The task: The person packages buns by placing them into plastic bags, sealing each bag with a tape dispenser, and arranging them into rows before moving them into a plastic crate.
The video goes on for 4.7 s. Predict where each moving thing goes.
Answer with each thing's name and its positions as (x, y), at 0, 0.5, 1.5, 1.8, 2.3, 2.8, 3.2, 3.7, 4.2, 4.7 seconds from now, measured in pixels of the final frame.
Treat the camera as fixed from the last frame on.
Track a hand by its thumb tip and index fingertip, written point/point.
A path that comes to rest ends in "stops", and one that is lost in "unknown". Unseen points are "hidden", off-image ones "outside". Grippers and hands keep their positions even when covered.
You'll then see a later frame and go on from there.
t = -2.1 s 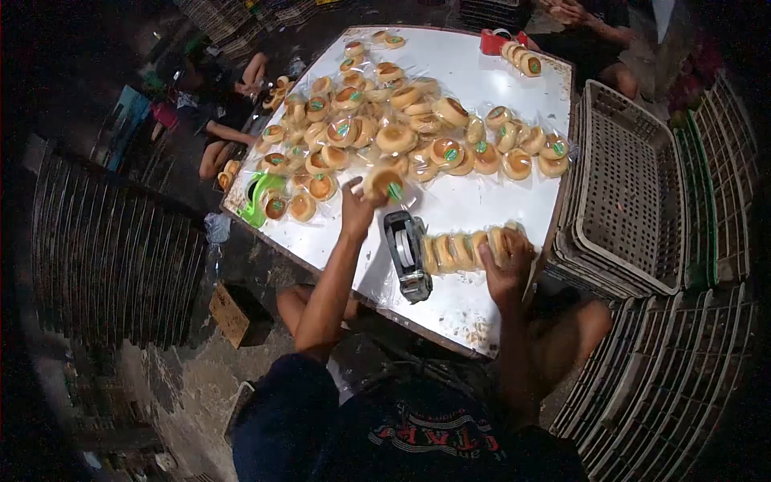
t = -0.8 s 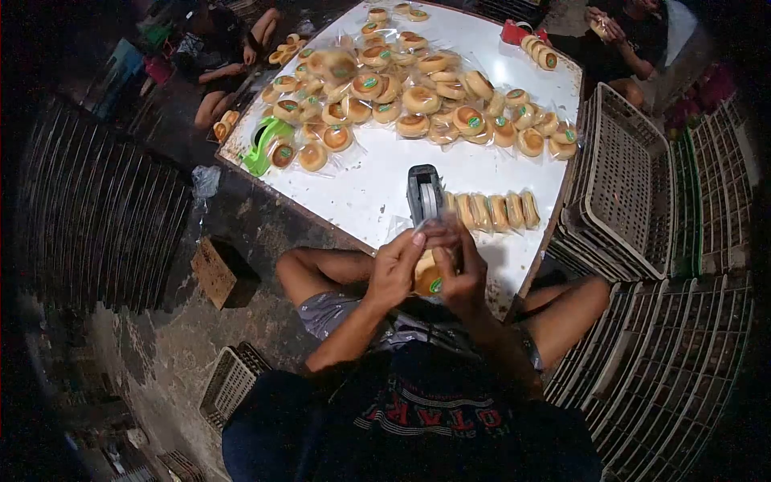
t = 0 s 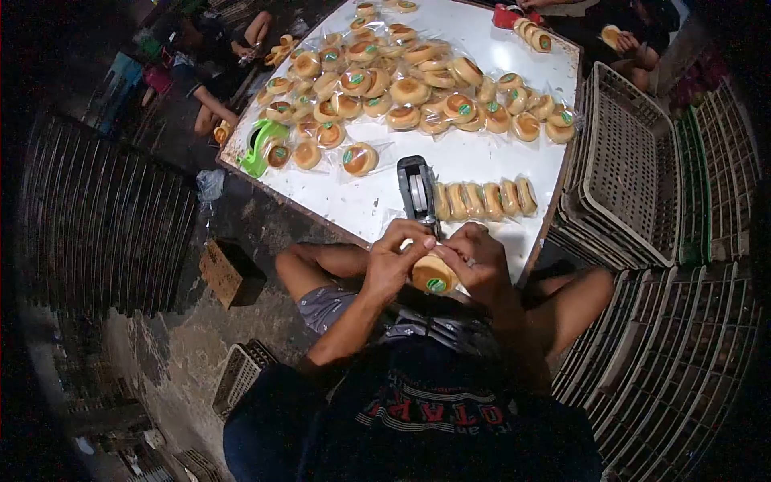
bagged bun with green sticker: (434, 274) (402, 267) (401, 240) (427, 268) (541, 187) hidden hidden hidden hidden hidden
row of bagged buns: (500, 199) (500, 199) (500, 199) (500, 199) (511, 198) (530, 181) (638, 156) (605, 199) stops
bagged bun with green sticker: (359, 158) (359, 158) (359, 158) (359, 158) (359, 158) (359, 158) (359, 158) (377, 125) (366, 171) (415, 284)
left hand: (429, 241)/(431, 245) (399, 246)/(380, 227) (415, 256)/(409, 219) (408, 234)/(440, 244) (492, 182)/(481, 187) (518, 169)/(504, 161) (628, 155)/(612, 128) (393, 127)/(377, 109) (373, 173)/(346, 164) (401, 286)/(412, 262)
right hand: (440, 250)/(447, 246) (405, 276)/(409, 253) (400, 258)/(415, 250) (431, 270)/(436, 231) (512, 199)/(552, 173) (542, 190)/(572, 180) (645, 167)/(674, 166) (641, 263)/(640, 259) (482, 242)/(482, 228) (409, 279)/(418, 261)

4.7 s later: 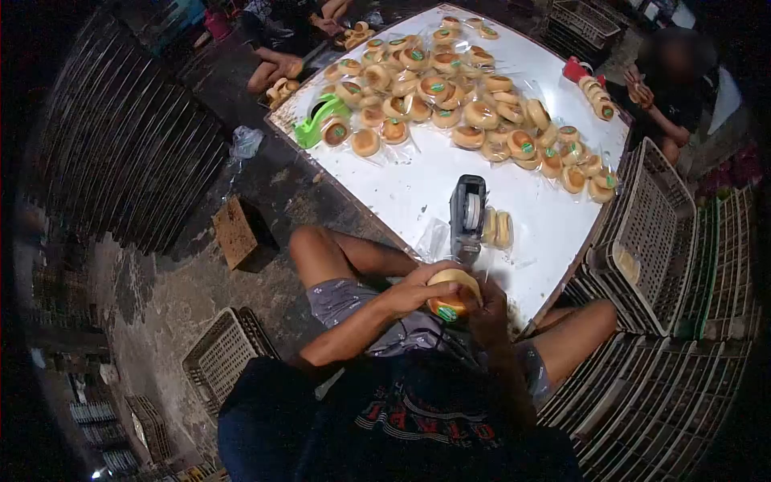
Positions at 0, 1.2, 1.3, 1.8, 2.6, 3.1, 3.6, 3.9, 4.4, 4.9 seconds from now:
bagged bun with green sticker: (452, 295) (463, 287) (463, 289) (461, 280) (459, 298) (454, 272) (438, 242) (455, 250) (497, 236) (513, 221)
left hand: (459, 292)/(467, 272) (462, 259)/(470, 262) (447, 246)/(467, 248) (457, 242)/(462, 225) (466, 259)/(467, 259) (459, 252)/(446, 226) (437, 236)/(441, 228) (466, 264)/(465, 230) (441, 207)/(452, 211) (367, 148)/(364, 149)
right hand: (464, 287)/(472, 273) (493, 266)/(492, 266) (496, 266)/(494, 268) (473, 266)/(471, 259) (478, 271)/(482, 268) (457, 277)/(466, 256) (472, 245)/(477, 246) (474, 262)/(482, 265) (493, 239)/(510, 221) (499, 233)/(512, 225)

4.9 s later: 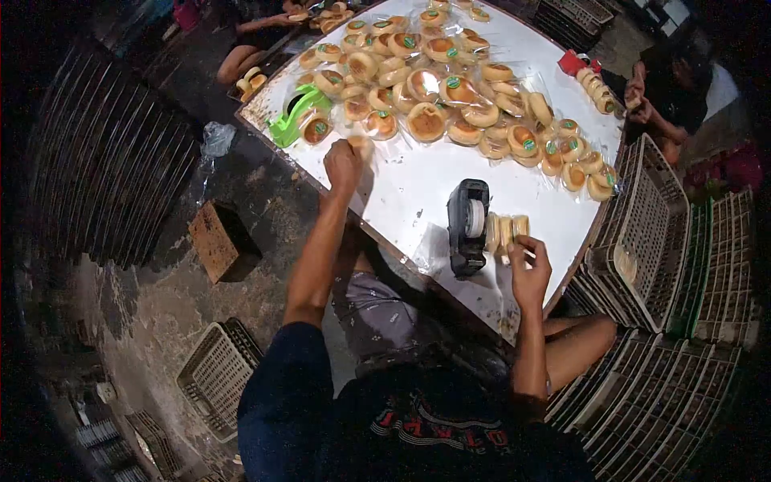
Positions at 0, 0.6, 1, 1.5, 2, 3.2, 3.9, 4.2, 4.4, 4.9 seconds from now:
bagged bun with green sticker: (358, 148) (490, 305) (488, 330) (479, 288) (478, 297) (469, 275) (463, 269) (468, 300) (520, 249) (538, 235)
bagged bun with green sticker: (381, 125) (381, 125) (381, 125) (381, 125) (381, 125) (381, 125) (381, 125) (381, 125) (381, 125) (395, 135)
left hand: (355, 149)/(351, 149) (489, 314)/(487, 277) (498, 327)/(504, 316) (464, 247)/(477, 244) (480, 282)/(474, 276) (469, 270)/(470, 252) (472, 291)/(470, 251) (472, 287)/(481, 279) (449, 230)/(461, 228) (391, 132)/(386, 130)
right hand: (509, 250)/(521, 240) (506, 277)/(523, 256) (518, 281)/(519, 269) (505, 269)/(535, 247) (514, 270)/(510, 243) (471, 280)/(482, 261) (486, 295)/(491, 295) (480, 305)/(491, 265) (520, 260)/(531, 243) (519, 251)/(537, 237)

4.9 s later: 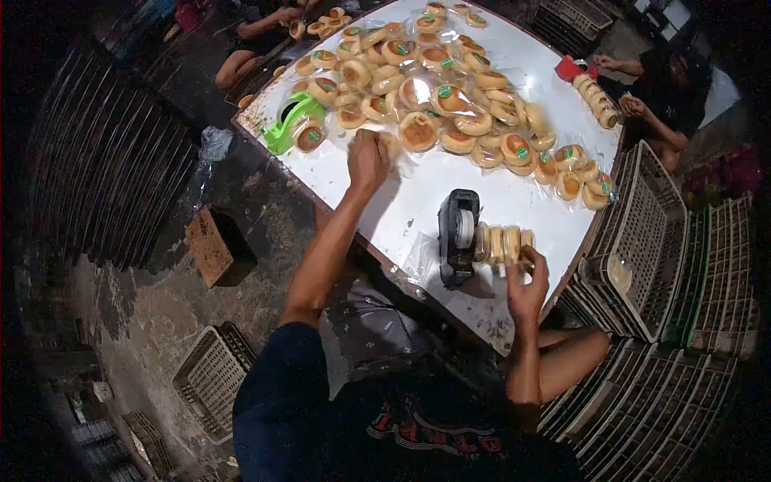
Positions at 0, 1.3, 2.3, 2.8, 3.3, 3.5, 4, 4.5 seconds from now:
bagged bun with green sticker: (385, 145) (469, 314) (466, 311) (465, 314) (456, 309) (439, 296) (433, 276) (452, 283)
left hand: (381, 142)/(377, 140) (480, 305)/(487, 292) (471, 285)/(482, 267) (482, 300)/(476, 295) (463, 285)/(461, 284) (449, 291)/(446, 277) (430, 272)/(434, 257) (466, 307)/(456, 258)
right hand: (508, 262)/(526, 249) (502, 291)/(505, 283) (486, 295)/(490, 272) (500, 289)/(504, 271) (478, 292)/(482, 298) (450, 309)/(458, 289) (462, 255)/(467, 259) (467, 315)/(473, 310)

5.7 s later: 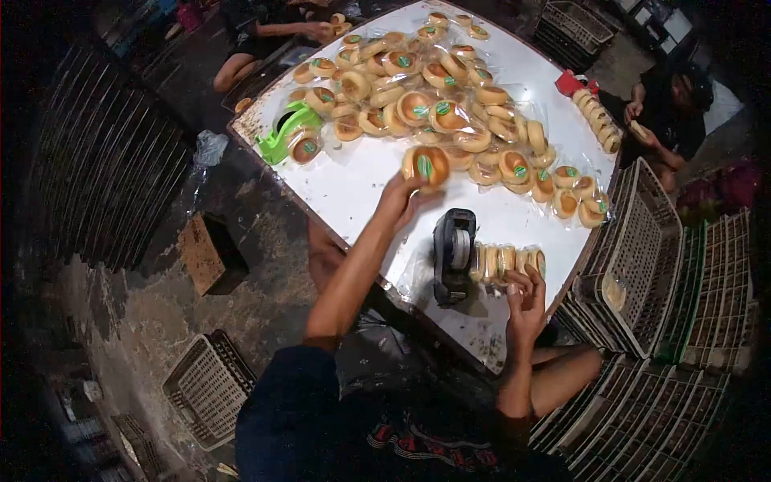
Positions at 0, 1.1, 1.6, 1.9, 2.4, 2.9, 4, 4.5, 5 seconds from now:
bagged bun with green sticker: (425, 167) (476, 330) (465, 324) (452, 342) (453, 334) (449, 313) (452, 319) (551, 264) (561, 268)
bagged bun with green sticker: (514, 167) (514, 167) (514, 167) (514, 167) (514, 167) (514, 167) (514, 167) (514, 167) (557, 195)
left hand: (424, 178)/(428, 163) (480, 298)/(493, 295) (474, 326)/(470, 310) (473, 323)/(469, 324) (469, 313)/(465, 315) (456, 317)/(452, 292) (474, 328)/(479, 309) (535, 224)/(523, 213) (554, 207)/(546, 194)
right hand: (512, 285)/(527, 266) (531, 302)/(544, 291) (495, 314)/(490, 294) (488, 321)/(489, 304) (488, 319)/(492, 318) (460, 333)/(466, 309) (476, 326)/(494, 308) (559, 272)/(575, 265) (550, 282)/(585, 267)

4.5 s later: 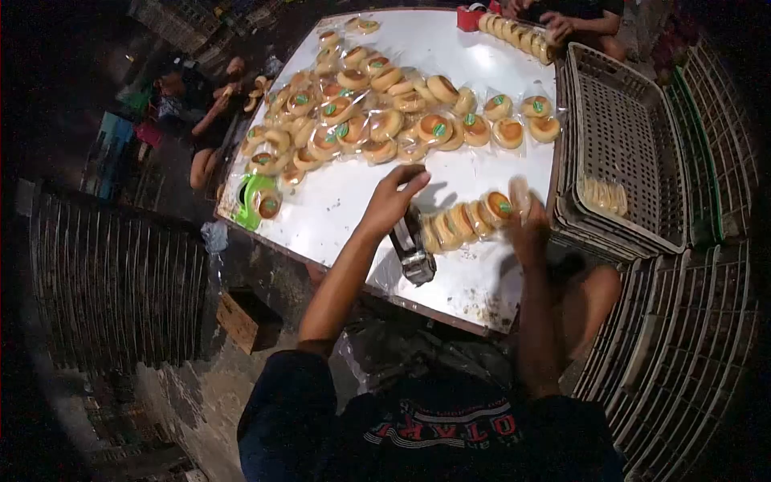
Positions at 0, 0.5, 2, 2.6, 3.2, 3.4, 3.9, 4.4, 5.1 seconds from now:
bagged bun with green sticker: (434, 128) (459, 135) (411, 336) (387, 309) (419, 301) (419, 311) (430, 319) (400, 312) (392, 315)
left hand: (426, 177)/(423, 172) (459, 147)/(451, 139) (415, 334)/(402, 324) (352, 288)/(369, 279) (424, 297)/(416, 275) (426, 290)/(424, 290) (423, 292)/(425, 290) (396, 290)/(402, 293) (387, 290)/(385, 290)
right hand: (514, 205)/(530, 190) (481, 223)/(514, 188) (417, 276)/(404, 285) (404, 282)/(408, 283) (435, 282)/(432, 264) (448, 272)/(449, 246) (433, 291)/(436, 281) (409, 296)/(410, 282) (408, 290)/(415, 295)

